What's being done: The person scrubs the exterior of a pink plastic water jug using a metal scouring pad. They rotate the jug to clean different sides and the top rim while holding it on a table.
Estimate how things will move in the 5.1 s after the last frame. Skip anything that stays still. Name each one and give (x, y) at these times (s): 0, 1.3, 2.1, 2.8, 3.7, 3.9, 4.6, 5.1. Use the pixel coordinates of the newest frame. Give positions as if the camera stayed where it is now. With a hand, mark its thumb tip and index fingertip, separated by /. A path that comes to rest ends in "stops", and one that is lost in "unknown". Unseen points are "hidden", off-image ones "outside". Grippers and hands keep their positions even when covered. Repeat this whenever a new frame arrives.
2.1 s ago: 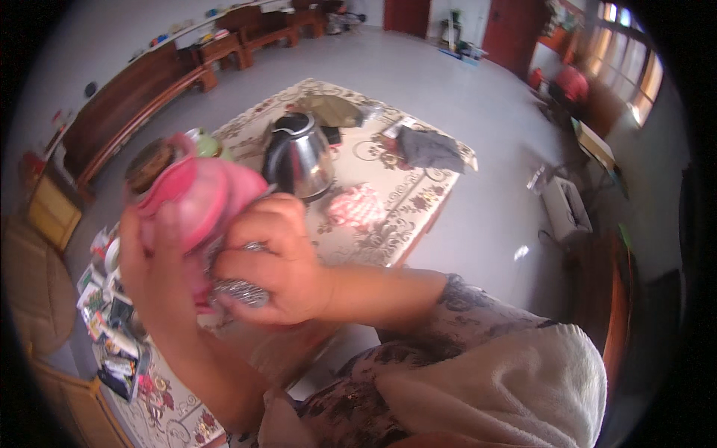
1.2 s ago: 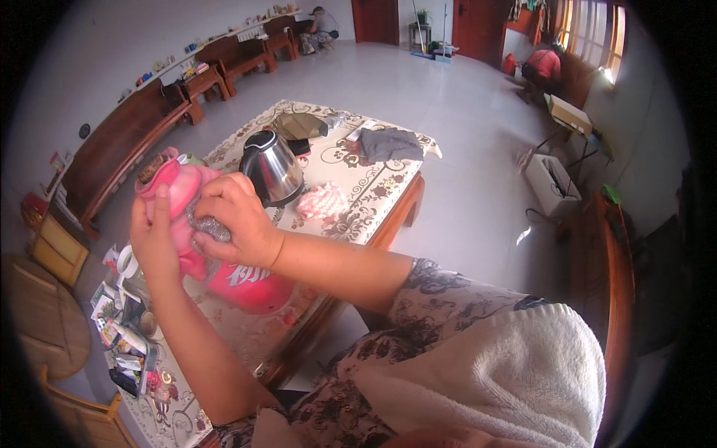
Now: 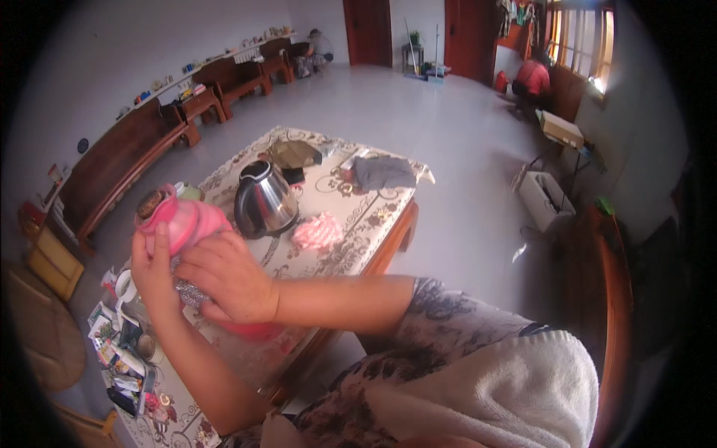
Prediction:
pink plastic water jug: (202, 230) (185, 249) (212, 278) (218, 271) (219, 267) (215, 275) (221, 270) (218, 267)
metal scouring pad: (190, 291) (194, 295) (229, 246) (202, 202) (227, 207) (232, 225) (230, 216) (200, 188)
left hand: (157, 224)/(158, 214) (120, 241)/(146, 220) (130, 233)/(149, 218) (131, 231)/(146, 217) (138, 224)/(150, 211) (141, 215)/(148, 208) (139, 217)/(150, 208) (134, 228)/(148, 209)
right hand: (206, 302)/(183, 270) (212, 308)/(188, 280) (222, 243)/(221, 229) (204, 192)/(199, 185) (206, 190)/(200, 202) (218, 210)/(209, 213) (225, 214)/(227, 196) (195, 200)/(187, 198)

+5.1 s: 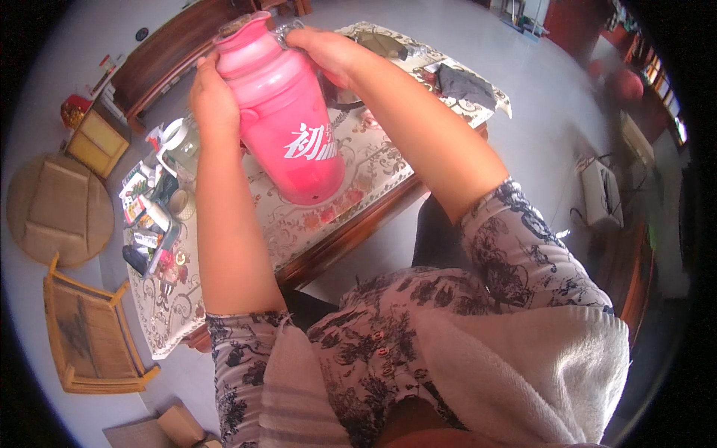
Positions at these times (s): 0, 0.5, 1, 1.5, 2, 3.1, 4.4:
pink plastic water jug: (282, 116) (285, 116) (284, 111) (286, 120) (286, 117) (276, 137) (257, 134)
metal scouring pad: (287, 32) (256, 60) (281, 31) (255, 57) (265, 56) (246, 71) (249, 77)
left hand: (202, 63)/(221, 52) (201, 65)/(221, 58) (202, 68)/(223, 62) (224, 58)/(218, 52) (243, 50)/(236, 52) (205, 87)/(213, 99) (192, 127)/(199, 113)
right hand: (279, 40)/(269, 42) (243, 55)/(232, 45) (266, 32)/(249, 30) (234, 34)/(243, 34) (255, 39)/(247, 31) (234, 60)/(239, 43) (226, 63)/(221, 58)

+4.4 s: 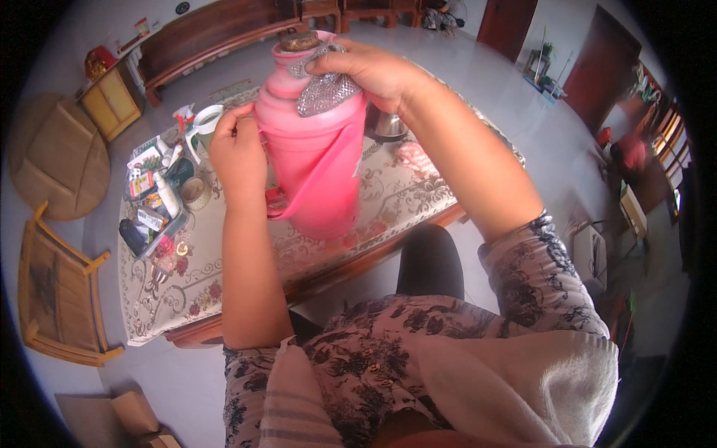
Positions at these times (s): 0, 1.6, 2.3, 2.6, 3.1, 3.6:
metal scouring pad: (325, 87) (334, 80) (305, 95) (311, 92) (303, 101) (305, 100)
left hand: (245, 117)/(254, 106) (225, 127)/(236, 114) (218, 130)/(228, 116) stops
right hand: (310, 65)/(299, 58) (306, 59)/(288, 44) (292, 71)/(291, 53) (299, 65)/(289, 54) (285, 81)/(277, 61) (288, 77)/(286, 55)

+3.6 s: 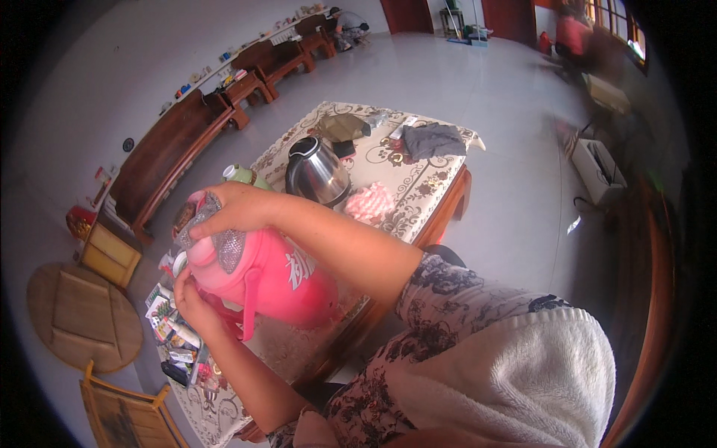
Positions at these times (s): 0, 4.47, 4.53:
metal scouring pad: (224, 242) (239, 219) (240, 218)
left hand: (188, 281)/(190, 266) (233, 243)/(198, 227) (232, 244)/(197, 226)
right hand: (198, 238)/(193, 211) (203, 236)/(198, 185) (205, 231)/(194, 188)

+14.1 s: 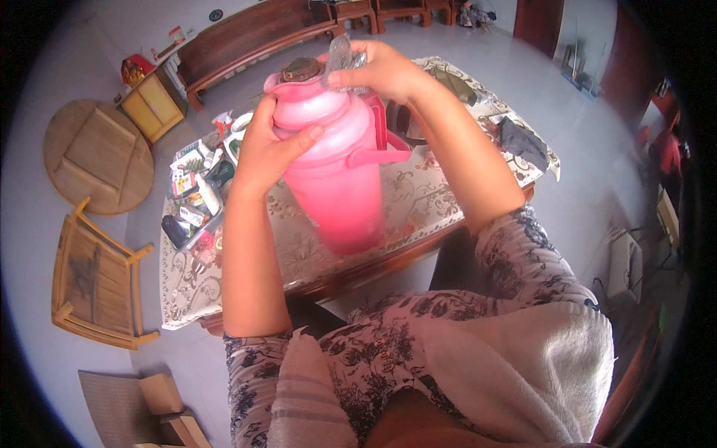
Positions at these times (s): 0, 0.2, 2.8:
pink plastic water jug: (333, 166) (333, 163) (348, 171)
metal scouring pad: (343, 63) (345, 59) (325, 70)
right hand: (322, 82)/(318, 66) (328, 76)/(312, 58) (303, 95)/(316, 36)

